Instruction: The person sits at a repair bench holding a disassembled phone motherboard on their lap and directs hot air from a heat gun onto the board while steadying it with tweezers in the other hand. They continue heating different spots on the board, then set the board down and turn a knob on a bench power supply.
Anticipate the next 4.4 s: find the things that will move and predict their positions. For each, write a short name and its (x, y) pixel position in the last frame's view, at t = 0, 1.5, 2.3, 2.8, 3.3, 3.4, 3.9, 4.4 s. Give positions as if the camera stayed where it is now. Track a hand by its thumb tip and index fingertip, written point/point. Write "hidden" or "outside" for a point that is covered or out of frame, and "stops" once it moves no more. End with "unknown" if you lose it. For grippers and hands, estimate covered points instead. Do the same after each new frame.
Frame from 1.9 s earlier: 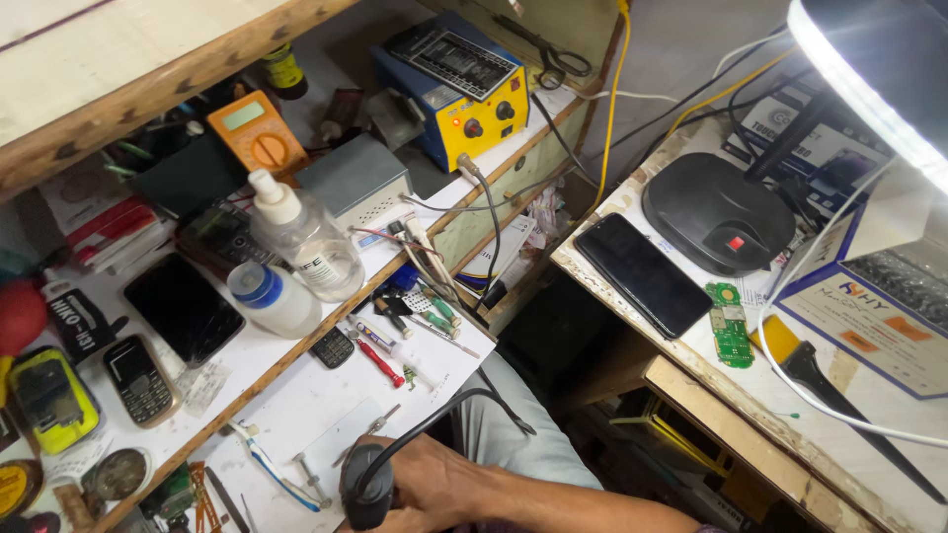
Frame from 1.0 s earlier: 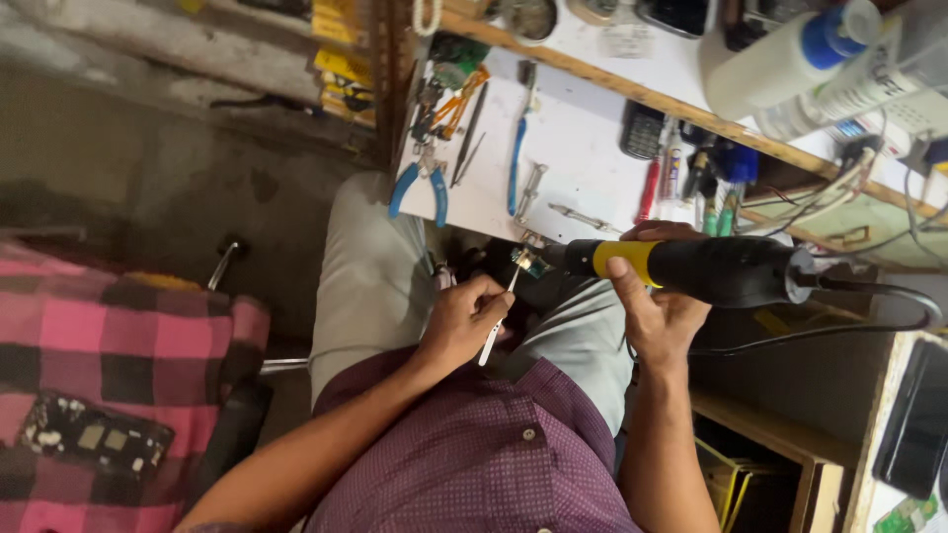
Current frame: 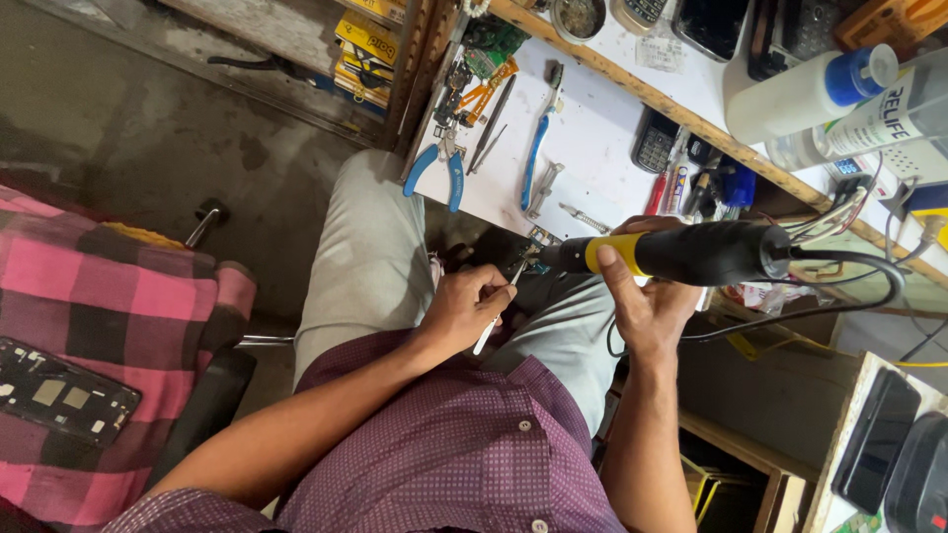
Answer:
black and yellow heat gun: (670, 253) (662, 235) (663, 233) (670, 230) stops
right hand: (601, 250)/(627, 233) (595, 236)/(620, 220) (597, 234)/(619, 219) (604, 232)/(627, 216) stops

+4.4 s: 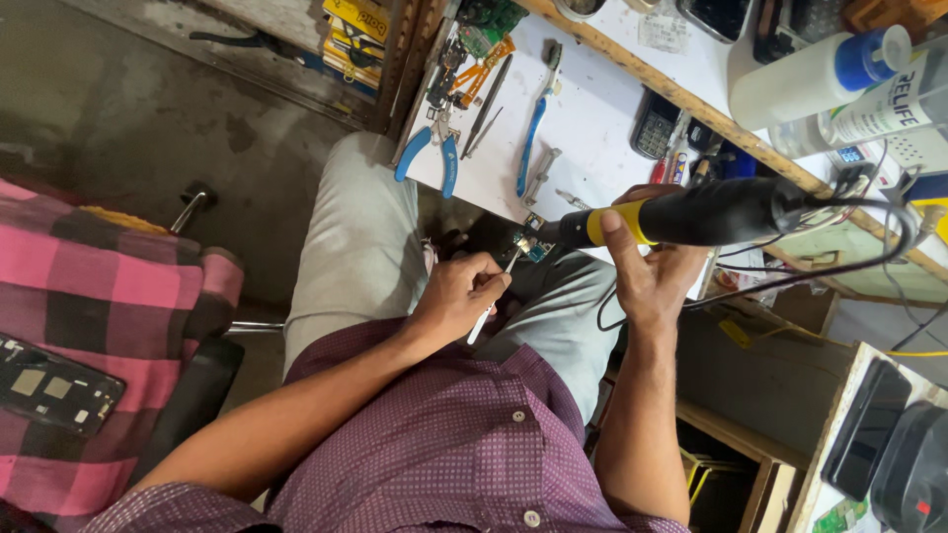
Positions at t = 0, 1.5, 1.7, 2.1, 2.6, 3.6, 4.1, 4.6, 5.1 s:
black and yellow heat gun: (675, 218) (678, 221) (678, 224) (683, 228) stops
right hand: (605, 217)/(625, 204) (609, 219)/(631, 204) (608, 223)/(629, 209) (616, 227)/(639, 211) stops

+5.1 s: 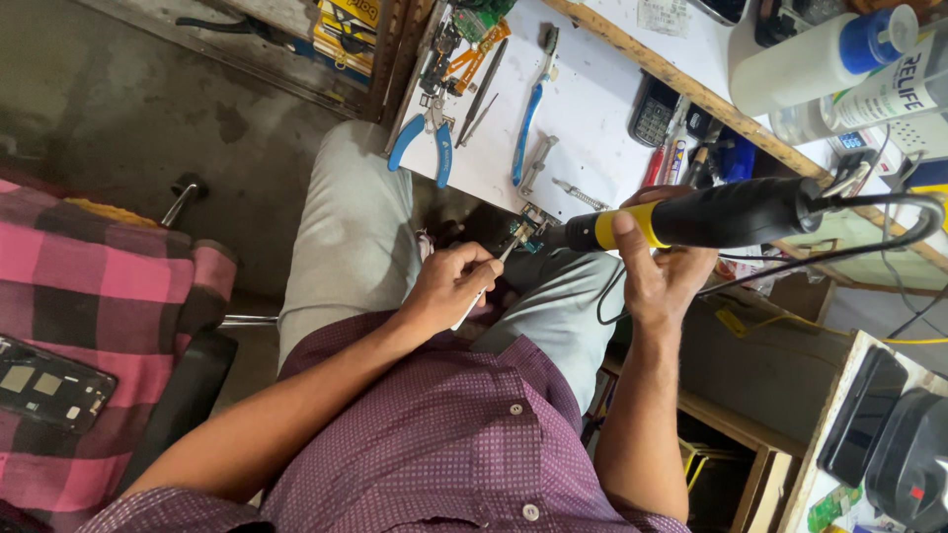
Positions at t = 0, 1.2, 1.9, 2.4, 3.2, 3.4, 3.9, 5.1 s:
black and yellow heat gun: (689, 219) (708, 218) (729, 218) (720, 217) (722, 220) (722, 220) (720, 218) (708, 214)
right hand: (620, 216)/(637, 205) (638, 210)/(657, 200) (650, 210)/(673, 197) (645, 208)/(668, 196) (650, 209)/(671, 200) (650, 209)/(673, 199) (646, 210)/(670, 200) (636, 208)/(659, 196)

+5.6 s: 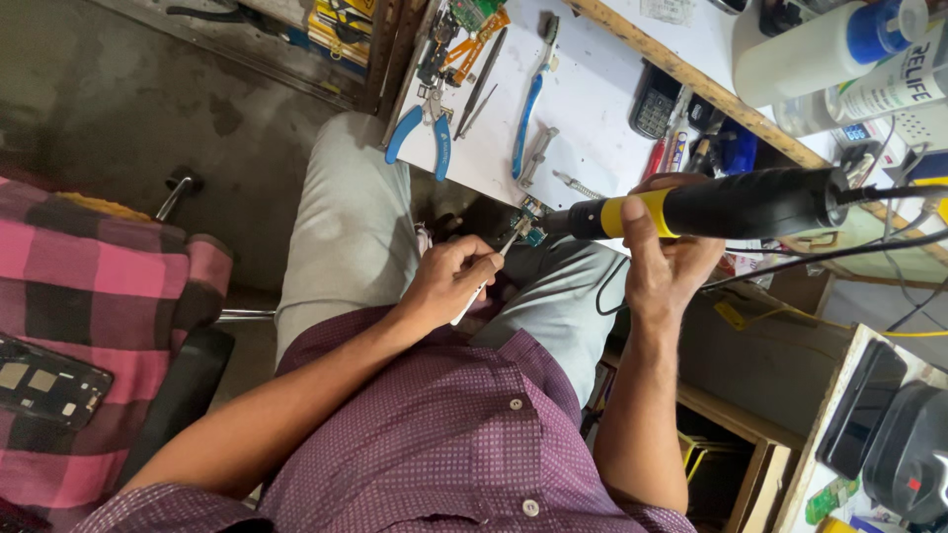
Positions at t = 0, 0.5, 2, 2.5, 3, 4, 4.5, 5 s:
black and yellow heat gun: (699, 209) (703, 211) (709, 206) (708, 204) (704, 207) (679, 219) (658, 210) (652, 203)
silver tweezers: (483, 280) (484, 281) (484, 282) (485, 282) (486, 282) (459, 279) (450, 277) (447, 274)
left hand: (499, 261)/(498, 266) (500, 262)/(497, 270) (502, 264)/(500, 270) (502, 264)/(496, 270) (503, 263)/(496, 271) (474, 265)/(469, 270) (463, 262)/(460, 269) (457, 262)/(457, 267)
right hand: (630, 202)/(650, 193) (631, 204)/(654, 192) (633, 197)/(658, 185) (637, 196)/(660, 186) (637, 197)/(664, 184) (604, 216)/(627, 209) (593, 213)/(612, 208) (594, 211)/(609, 214)

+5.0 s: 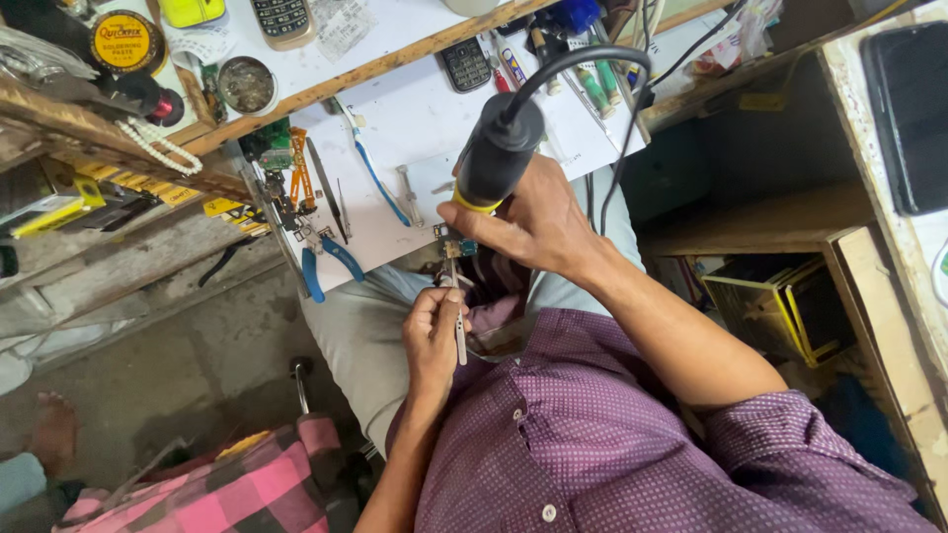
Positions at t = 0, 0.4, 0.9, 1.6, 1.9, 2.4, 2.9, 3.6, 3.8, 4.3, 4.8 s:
left hand: (456, 297)/(462, 299) (456, 295)/(462, 299) (455, 295)/(460, 299) (454, 295)/(461, 299) (456, 295)/(460, 301) (456, 295)/(460, 300) (456, 295)/(460, 300) (457, 286)/(459, 292) (457, 281)/(460, 288) stops

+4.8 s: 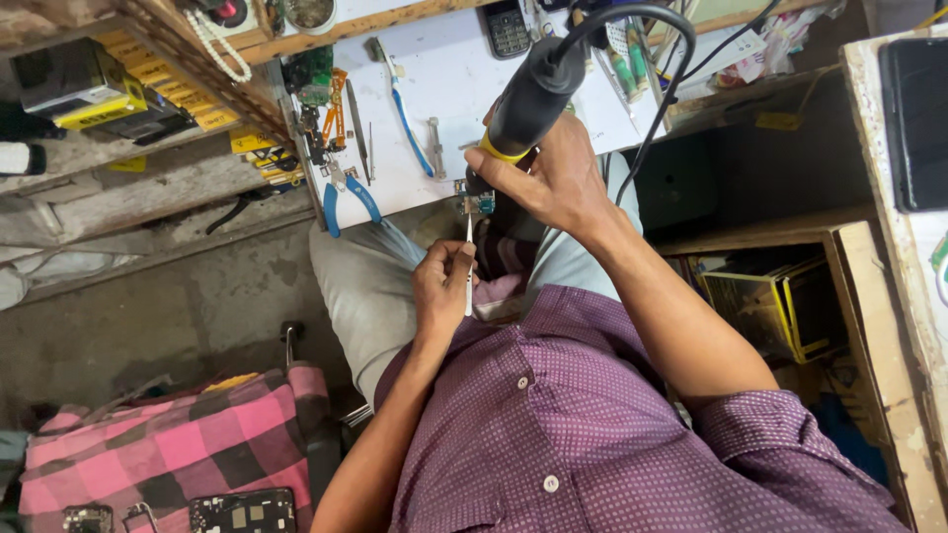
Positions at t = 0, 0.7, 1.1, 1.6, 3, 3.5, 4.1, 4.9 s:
black and yellow heat gun: (523, 113) (517, 118) (513, 112) (514, 109) (585, 171) (592, 165) (584, 156) (579, 155)
right hand: (473, 162)/(502, 152) (473, 167)/(496, 153) (470, 168)/(491, 149) (471, 165)/(491, 148) (522, 195)/(544, 171) (527, 191)/(547, 161) (523, 186)/(538, 164) (516, 186)/(533, 160)

